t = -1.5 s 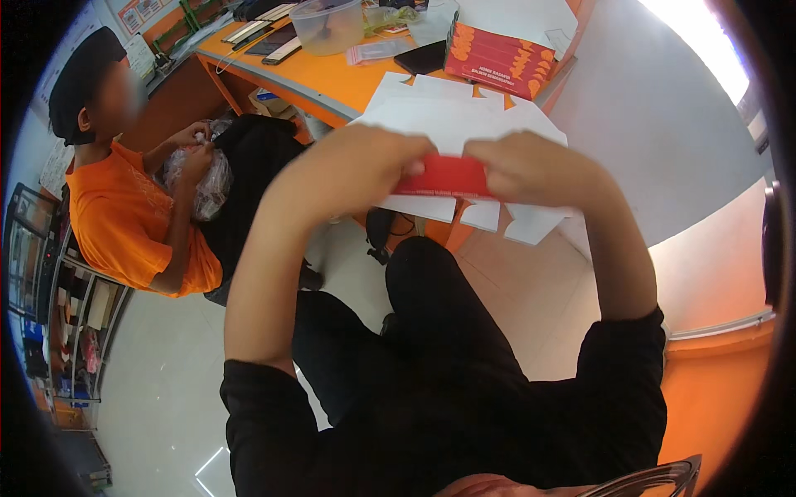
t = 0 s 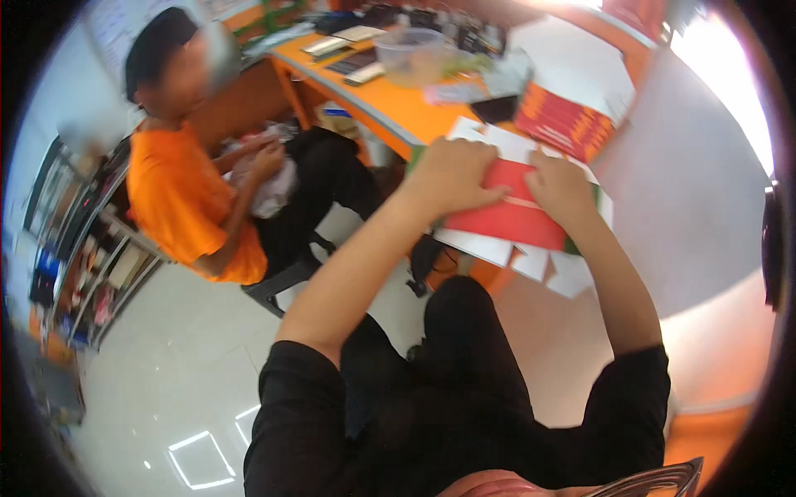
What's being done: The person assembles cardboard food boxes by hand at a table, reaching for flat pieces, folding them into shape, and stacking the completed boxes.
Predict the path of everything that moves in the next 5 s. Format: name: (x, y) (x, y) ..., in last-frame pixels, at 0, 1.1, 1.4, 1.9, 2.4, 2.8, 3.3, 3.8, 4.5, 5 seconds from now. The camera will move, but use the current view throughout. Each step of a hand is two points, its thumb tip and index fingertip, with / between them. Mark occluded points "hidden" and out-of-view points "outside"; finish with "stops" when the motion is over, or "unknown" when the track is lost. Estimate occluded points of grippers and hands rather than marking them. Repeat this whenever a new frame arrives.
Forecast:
stack of flat cardboard box blanks: (510, 199) (499, 235) (493, 234) (498, 228) (499, 213) (574, 169) (564, 259) (501, 156) (496, 141) (552, 134)
left hand: (495, 186)/(478, 166) (354, 264)/(354, 227) (361, 241)/(400, 263) (407, 273)/(420, 269) (427, 288)/(431, 253) (460, 168)/(459, 144) (453, 228)/(471, 193) (414, 220)/(415, 186) (357, 182)/(358, 153) (423, 199)/(429, 175)
right hand: (528, 175)/(533, 173) (595, 279)/(597, 257) (584, 297)/(577, 315) (588, 303)/(577, 312) (593, 286)/(589, 261) (632, 171)/(632, 147) (621, 200)/(617, 168) (573, 223)/(568, 197) (583, 198)/(582, 168) (560, 240)/(572, 207)

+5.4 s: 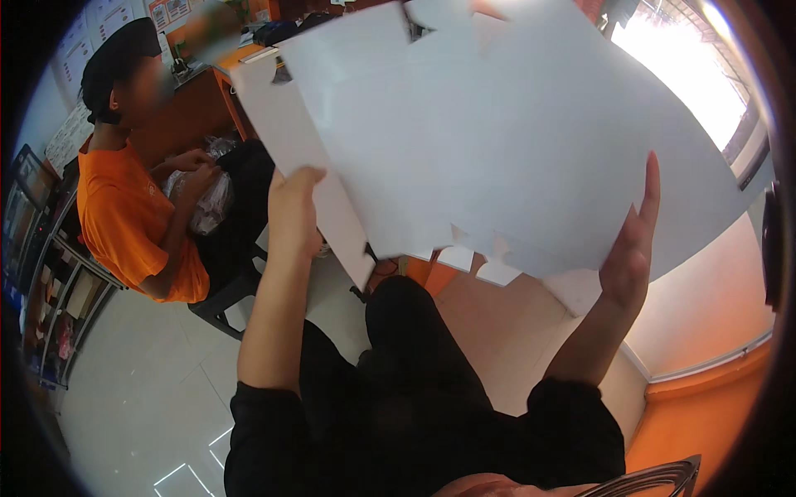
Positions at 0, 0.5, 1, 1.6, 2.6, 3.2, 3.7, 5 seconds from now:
stack of flat cardboard box blanks: (454, 143) (453, 116) (454, 113) (455, 129) (438, 143) (432, 149) (430, 157) (442, 237)
left hand: (315, 169)/(315, 157) (349, 138)/(350, 121) (353, 166)/(351, 131) (341, 211)/(346, 174) (374, 187)/(390, 184) (363, 203)/(376, 193) (306, 223)/(320, 203) (423, 162)/(407, 139)
right hand: (640, 243)/(641, 158) (540, 152)/(549, 133) (544, 181)/(545, 164) (605, 165)/(647, 139) (456, 101)/(438, 71) (442, 170)/(423, 92) (511, 101)/(518, 38) (434, 151)/(432, 134)

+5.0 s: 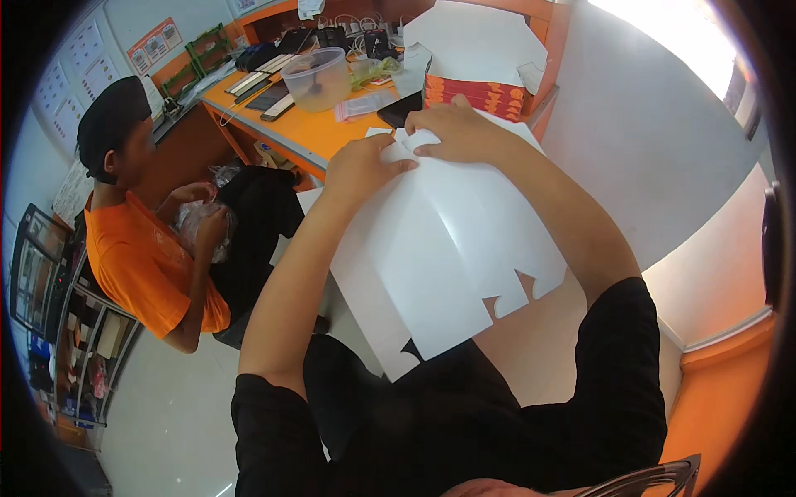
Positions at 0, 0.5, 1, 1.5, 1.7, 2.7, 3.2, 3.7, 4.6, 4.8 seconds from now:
stack of flat cardboard box blanks: (442, 242) (451, 256) (461, 255) (459, 244) (454, 238) (414, 234) (421, 232) (411, 233) (413, 228) (405, 229)
left hand: (410, 168)/(391, 147) (402, 209)/(408, 190) (430, 238)/(417, 212) (419, 230)/(418, 199) (425, 236)/(422, 200) (411, 330)/(421, 321) (404, 330)/(411, 325) (403, 317)/(410, 309) (414, 331)/(422, 337) (416, 332)/(422, 330)
right hand: (420, 155)/(415, 138) (428, 182)/(422, 169) (433, 188)/(426, 164) (486, 316)/(452, 297) (485, 296)/(467, 297) (481, 287)/(457, 277) (449, 293)/(434, 286) (459, 303)/(435, 293) (453, 284)/(445, 270) (427, 259)/(418, 237)

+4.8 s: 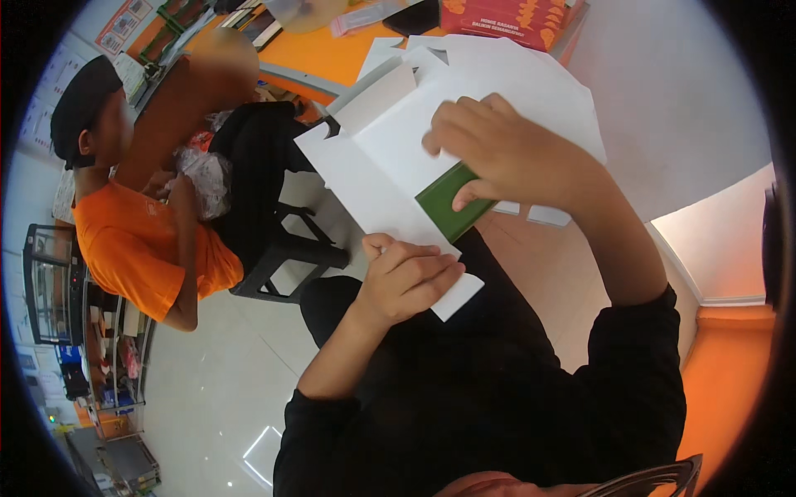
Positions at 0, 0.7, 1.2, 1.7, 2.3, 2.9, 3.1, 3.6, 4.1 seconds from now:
stack of flat cardboard box blanks: (429, 149) (440, 135) (444, 116) (447, 145) stops
left hand: (451, 275)/(459, 273) (448, 273)/(446, 264) (447, 268)/(468, 255) (251, 347)/(198, 348) (260, 380)/(224, 379) (341, 254)/(339, 258) (347, 258)/(347, 269) (345, 281)/(344, 292) (317, 264)/(296, 262)
right hand: (461, 186)/(448, 158) (484, 230)/(468, 218) (526, 241)/(515, 237) (609, 268)/(652, 227) (596, 304)/(629, 270) (606, 249)/(622, 223) (623, 232)/(627, 201) (555, 182)/(542, 160) (549, 218)/(537, 206)

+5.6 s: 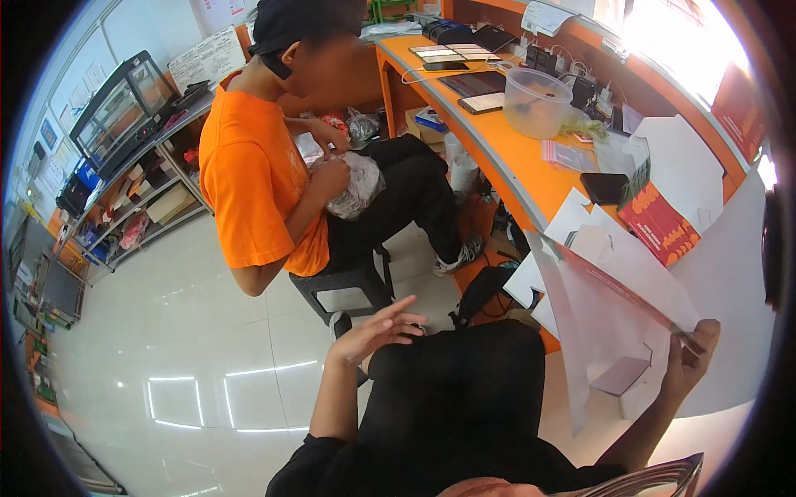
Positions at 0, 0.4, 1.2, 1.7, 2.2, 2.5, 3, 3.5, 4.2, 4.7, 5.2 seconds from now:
red and green cardboard box blank: (628, 276) (633, 231) (756, 215) (541, 279) (554, 329) (536, 266) (534, 255) (538, 241) (525, 244) (499, 236) (520, 238)
left hand: (391, 321)/(414, 299) (503, 388)/(530, 323) (530, 248)/(530, 209) (462, 262)/(513, 257) (479, 337)/(499, 312) (454, 301)/(477, 275) (509, 334)/(531, 306) (506, 302)/(517, 279) (546, 359)/(533, 312) (540, 352)/(528, 316) (528, 365)/(530, 313)
right hand: (661, 350)/(673, 341) (699, 254)/(708, 252) unknown

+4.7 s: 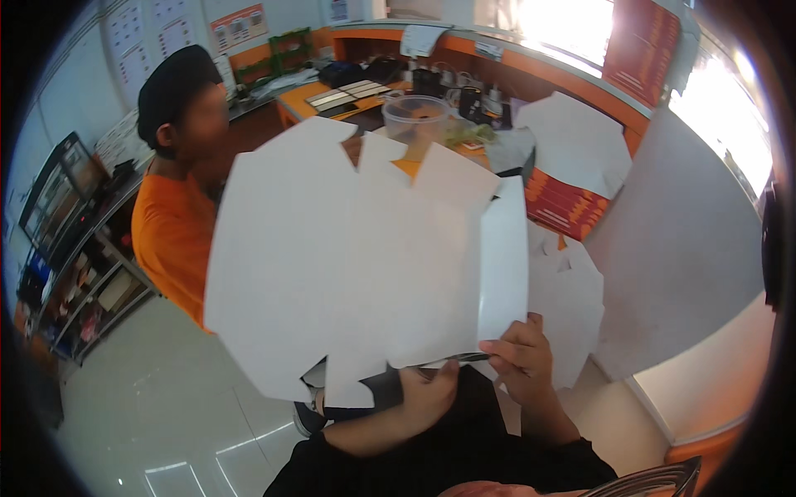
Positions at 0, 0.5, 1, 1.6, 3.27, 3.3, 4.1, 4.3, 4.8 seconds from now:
red and green cardboard box blank: (373, 267) (399, 263) (448, 286) (464, 301) (343, 364) (341, 361) (378, 400) (380, 393) (385, 416)
left hand: (448, 359)/(425, 330) (440, 373)/(428, 327) (426, 405)/(437, 348) (409, 388)/(431, 346) (369, 392)/(347, 363) (370, 392)/(348, 361) (385, 409)/(382, 380) (385, 406)/(384, 380) (386, 417)/(374, 389)
right hand: (478, 363)/(472, 347) (542, 341)/(571, 270) (599, 345)/(579, 276) (574, 356)/(540, 319) (394, 405)/(383, 380) (391, 404)/(382, 375) (380, 397)/(369, 361) (388, 377)/(373, 360) (385, 395)/(372, 389)

